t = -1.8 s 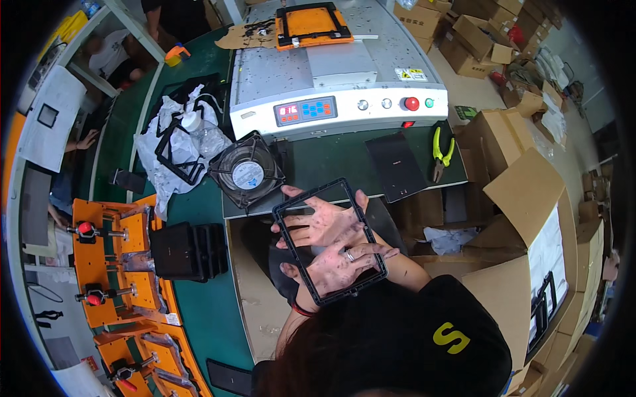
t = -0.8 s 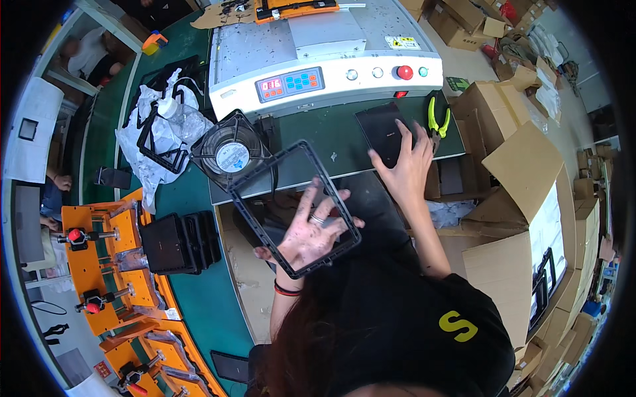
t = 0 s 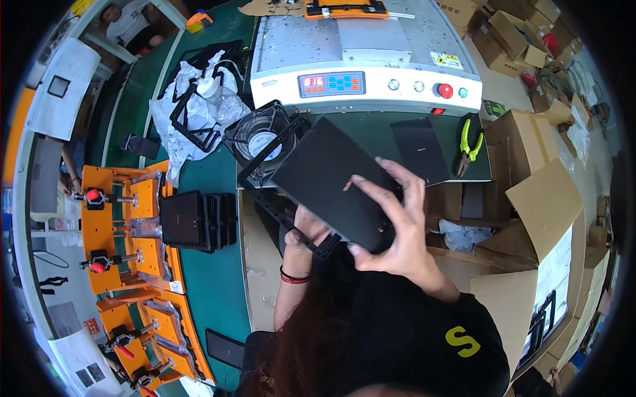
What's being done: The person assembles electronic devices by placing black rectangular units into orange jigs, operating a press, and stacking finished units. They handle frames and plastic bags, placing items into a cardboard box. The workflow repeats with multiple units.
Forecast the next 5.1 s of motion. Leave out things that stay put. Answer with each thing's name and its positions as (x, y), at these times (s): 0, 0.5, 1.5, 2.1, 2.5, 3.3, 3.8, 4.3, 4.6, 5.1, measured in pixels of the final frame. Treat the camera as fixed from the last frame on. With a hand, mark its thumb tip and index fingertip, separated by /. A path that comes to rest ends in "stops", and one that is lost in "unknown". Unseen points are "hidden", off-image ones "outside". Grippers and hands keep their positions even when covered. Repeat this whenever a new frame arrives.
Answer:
black rectangular plastic frame: hidden hidden (317, 202) (310, 188) (310, 190) (216, 270) (205, 317) (208, 344) (209, 353) (208, 363)
flat black panel: (338, 185) (308, 193) (310, 200) (306, 186) (303, 188) (188, 292) (188, 350) (196, 367) (196, 375) (195, 372)
right hand: (359, 243)/(364, 180) (337, 246)/(336, 186) (380, 215)/(375, 209) (365, 218)/(350, 203) (360, 218)/(353, 212) (229, 254)/(230, 251) (215, 306)/(212, 304) (234, 342)/(233, 337) (238, 358)/(207, 333) (250, 361)/(244, 352)

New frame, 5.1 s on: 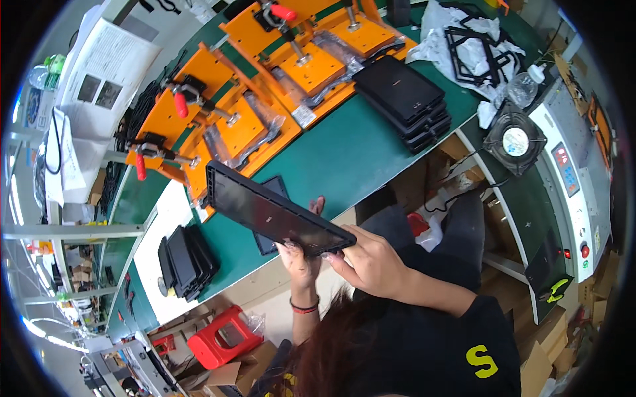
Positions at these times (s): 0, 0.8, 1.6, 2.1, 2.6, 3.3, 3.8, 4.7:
black rectangular plastic frame: (273, 211) (351, 158) (328, 110) (325, 91) (327, 88) (305, 89) (306, 91) hidden
flat black panel: (273, 211) (351, 158) (328, 110) (325, 91) (327, 88) (305, 89) (306, 91) hidden
red-handled toggle clamp lever: (283, 13) (284, 18) outside outside stops
left hand: (290, 247)/(273, 205) (311, 13)/(305, 2) outside (243, 66)/(220, 56) (275, 88)/(258, 75) (287, 78)/(290, 85) (281, 81)/(282, 84) (270, 69)/(278, 78)
right hand: (330, 257)/(335, 242) (382, 185)/(377, 194) (346, 128)/(342, 143) (323, 93)/(327, 109) (324, 84)/(327, 99) (320, 75)/(323, 76) (317, 75)/(316, 80) (323, 76)/(319, 88)

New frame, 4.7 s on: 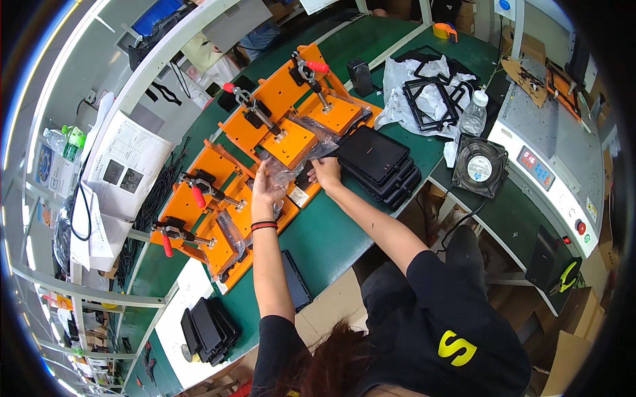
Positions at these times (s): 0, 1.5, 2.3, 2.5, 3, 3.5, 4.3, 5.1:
black framed panel unit: (305, 177) (348, 241) (344, 248) (345, 249) (286, 277) (281, 289) (277, 287) (285, 281)
left hand: (264, 159)/(272, 166) (190, 75)/(206, 65) (261, 87)/(254, 79) (242, 189)/(249, 178) (219, 288)/(244, 254) (226, 260)/(245, 240) (235, 304)/(240, 282) (249, 309)/(252, 289)
right hand: (309, 158)/(308, 169) (378, 252)/(380, 265) (378, 256)/(381, 267) (383, 257)/(385, 267) (333, 281)/(325, 269) (305, 315)/(288, 320) (297, 300)/(288, 278) (285, 258)/(291, 254)

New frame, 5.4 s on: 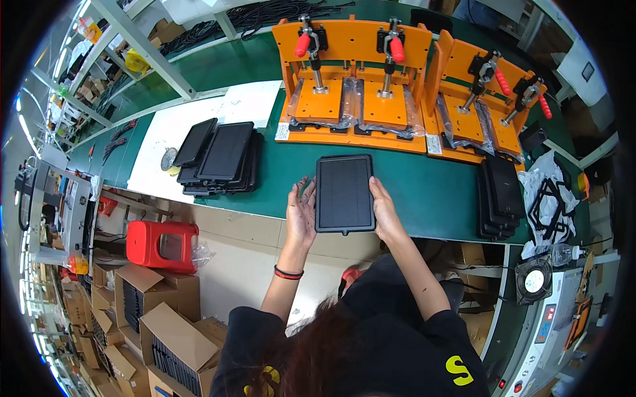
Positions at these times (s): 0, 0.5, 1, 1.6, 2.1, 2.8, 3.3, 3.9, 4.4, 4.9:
black framed panel unit: (345, 194) (244, 94) (247, 105) (254, 104) stops
black framed panel unit: (345, 198) (243, 98) (247, 107) hidden hidden hidden hidden hidden hidden hidden
left hand: (291, 182)/(308, 176) (213, 74)/(235, 84) (224, 81)/(232, 94) (233, 81)/(236, 74) (260, 120)/(263, 104) (255, 250)/(247, 231) (253, 271)/(242, 258) (254, 254)/(253, 246) (252, 259)/(248, 254) (247, 270)/(243, 252)
right hand: (370, 175)/(365, 175) (265, 76)/(267, 79) (251, 87)/(270, 99) (246, 93)/(254, 80) (385, 196)/(372, 189) (404, 225)/(388, 220) (385, 228)/(373, 228) (389, 229)/(376, 229) (390, 230)/(377, 230) (405, 233)/(390, 234)

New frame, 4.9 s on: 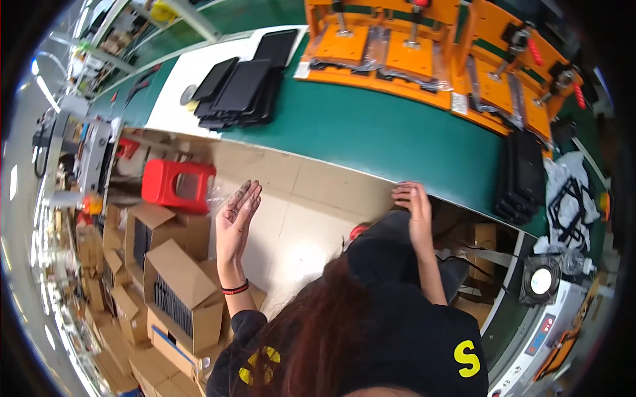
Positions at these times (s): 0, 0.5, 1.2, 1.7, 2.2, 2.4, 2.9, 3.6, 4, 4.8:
tall stack of black units: (524, 171) (524, 171) (524, 171) (511, 159) (510, 155) (512, 155) (502, 133) (434, 117) (430, 129) (416, 117)
left hand: (246, 202)/(246, 185) (235, 200)/(239, 198) (482, 191)/(490, 200) (507, 131)/(518, 152) (502, 127)/(513, 146) (502, 127)/(515, 147) (482, 100)/(494, 119) (406, 129)/(396, 94) (399, 148)/(387, 112) (373, 122)/(385, 111)
right hand: (415, 188)/(400, 186) (415, 187)/(402, 185) (567, 182)/(561, 162) (543, 152)/(523, 154) (538, 152)/(519, 151) (537, 150)/(516, 154) (528, 128)/(513, 125) (457, 145)/(473, 120) (467, 157)/(470, 127) (460, 119)/(457, 101)

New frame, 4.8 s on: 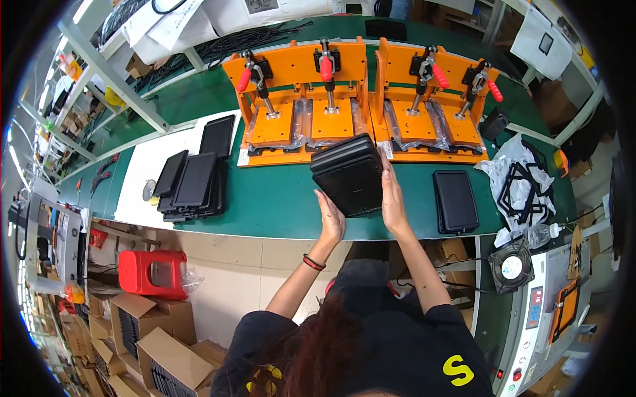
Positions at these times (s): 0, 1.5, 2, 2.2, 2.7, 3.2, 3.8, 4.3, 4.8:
tall stack of black units: (350, 177) (198, 116) (217, 123) (211, 132) (219, 134) (214, 133) stops
short stack of black units: (455, 201) (455, 201) (455, 201) (455, 201) (455, 201) (455, 201) (449, 200) (402, 179) (177, 172)
left hand: (314, 192)/(324, 177) (168, 117)/(197, 112) (187, 104)/(213, 118) (184, 114)/(209, 130) (191, 122)/(209, 139) (235, 127)/(243, 124) (417, 162)/(423, 189) (365, 156)/(386, 165) (148, 169)/(171, 175)
right hand: (386, 170)/(383, 151) (206, 87)/(216, 91) (228, 102)/(227, 117) (221, 110)/(211, 124) (222, 117)/(233, 127) (376, 166)/(386, 151) (470, 191)/(465, 204) (423, 181)/(429, 178) (180, 169)/(201, 162)

